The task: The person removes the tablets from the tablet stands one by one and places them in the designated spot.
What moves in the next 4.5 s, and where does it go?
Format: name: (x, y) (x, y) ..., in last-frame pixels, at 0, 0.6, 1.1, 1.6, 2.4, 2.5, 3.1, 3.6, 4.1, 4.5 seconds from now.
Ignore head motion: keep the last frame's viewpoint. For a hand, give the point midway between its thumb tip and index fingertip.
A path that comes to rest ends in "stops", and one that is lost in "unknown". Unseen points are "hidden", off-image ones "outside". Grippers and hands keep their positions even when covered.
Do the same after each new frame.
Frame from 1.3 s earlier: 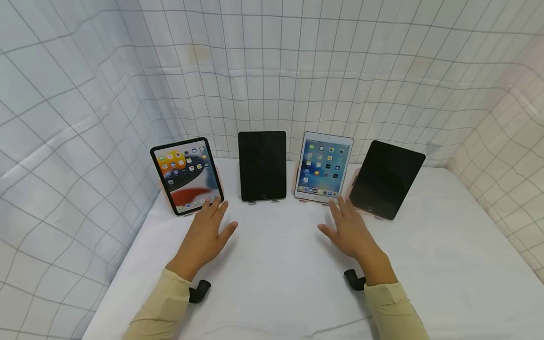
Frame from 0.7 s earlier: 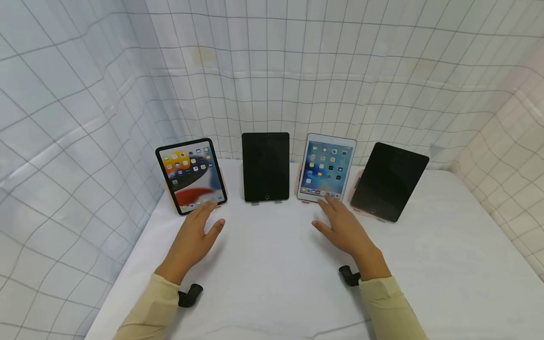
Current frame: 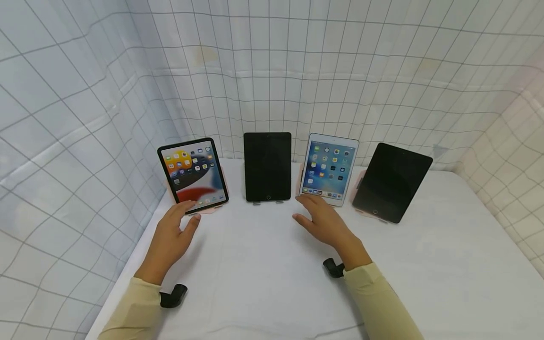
left hand: (189, 208) (172, 200) (170, 197) (170, 186) (163, 177) (159, 178) (155, 179) (159, 175) stops
right hand: (286, 207) (271, 198) (255, 198) (240, 193) (221, 181) (219, 178) (212, 171) (212, 165) stops

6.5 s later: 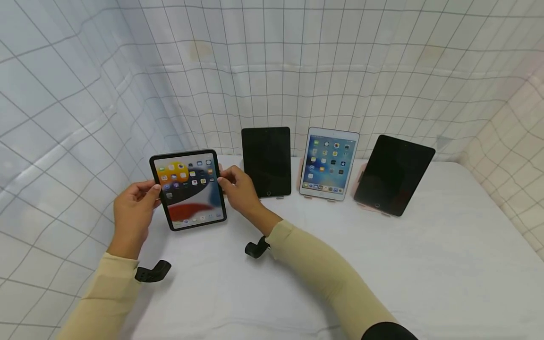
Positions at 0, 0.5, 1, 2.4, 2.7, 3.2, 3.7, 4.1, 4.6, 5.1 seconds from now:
black-framed tablet with colorful screen: (190, 190) (191, 201) (193, 214) (193, 252) (191, 254) (190, 255) stops
left hand: (151, 183) (153, 191) (156, 202) (161, 236) (161, 237) (160, 238) (159, 239) (159, 239) (159, 238) (166, 218)
right hand: (211, 178) (213, 185) (214, 197) (214, 234) (214, 237) (213, 240) (212, 241) (212, 240) (212, 240) (220, 233)

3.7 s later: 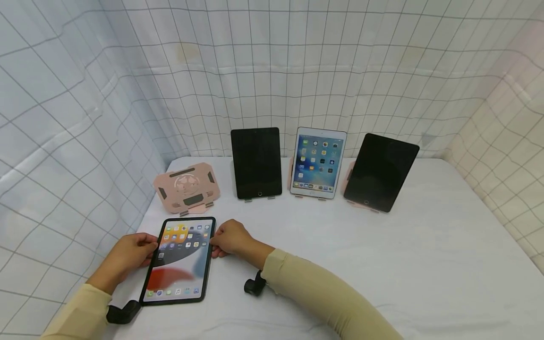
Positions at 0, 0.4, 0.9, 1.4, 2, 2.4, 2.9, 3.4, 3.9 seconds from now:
left hand: (149, 243) (149, 243) (149, 243) (156, 222) (195, 195) (209, 180) (216, 165) (223, 152) (224, 150)
right hand: (203, 243) (203, 242) (204, 243) (211, 235) (253, 195) (268, 172) (272, 154) (271, 148) (270, 145)

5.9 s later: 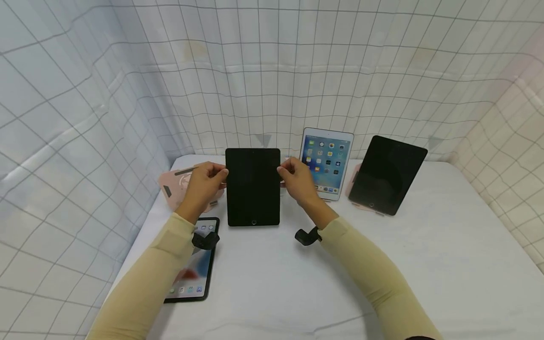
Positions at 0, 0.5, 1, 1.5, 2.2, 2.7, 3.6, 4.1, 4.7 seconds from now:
black tablet with dark screen: (253, 187) (251, 201) (248, 214) (244, 227) (240, 243) (238, 248) (243, 251) (240, 253) (240, 255)
left hand: (219, 170) (216, 182) (214, 194) (210, 205) (209, 220) (208, 225) (211, 228) stops
right hand: (271, 168) (269, 182) (267, 194) (264, 205) (261, 221) (259, 225) (262, 228) (260, 230) (260, 232)

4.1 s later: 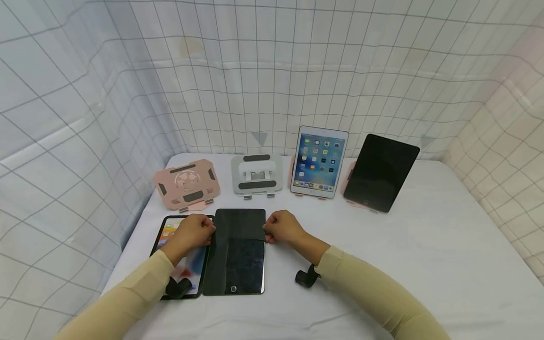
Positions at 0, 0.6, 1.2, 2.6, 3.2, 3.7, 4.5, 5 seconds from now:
black tablet with dark screen: (236, 250) (237, 252) (238, 252) (248, 254) stops
left hand: (205, 228) (204, 229) (205, 229) (253, 187) (278, 160) (289, 147) stops
right hand: (256, 228) (256, 229) (256, 229) (298, 197) (328, 168) (336, 153) stops

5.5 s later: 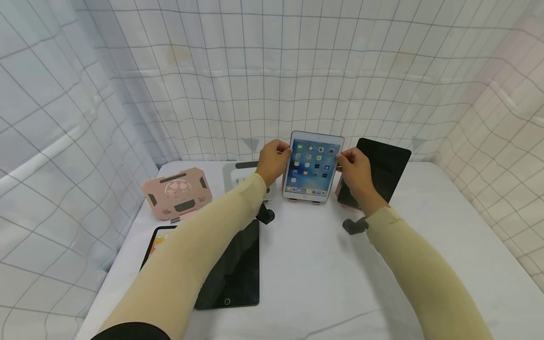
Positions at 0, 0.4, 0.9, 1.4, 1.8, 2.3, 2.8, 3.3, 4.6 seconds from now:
white tablet with blue screen: (312, 167) (308, 172) (301, 183) (296, 198) (290, 216) (288, 231) (286, 244) (287, 251) (288, 257)
left hand: (282, 150) (277, 156) (268, 166) (261, 180) (255, 195) (252, 209) (251, 220) (251, 227) (251, 234)
right hand: (329, 156) (327, 159) (321, 169) (315, 180) (308, 193) (304, 208) (302, 219) (302, 225) (301, 232)

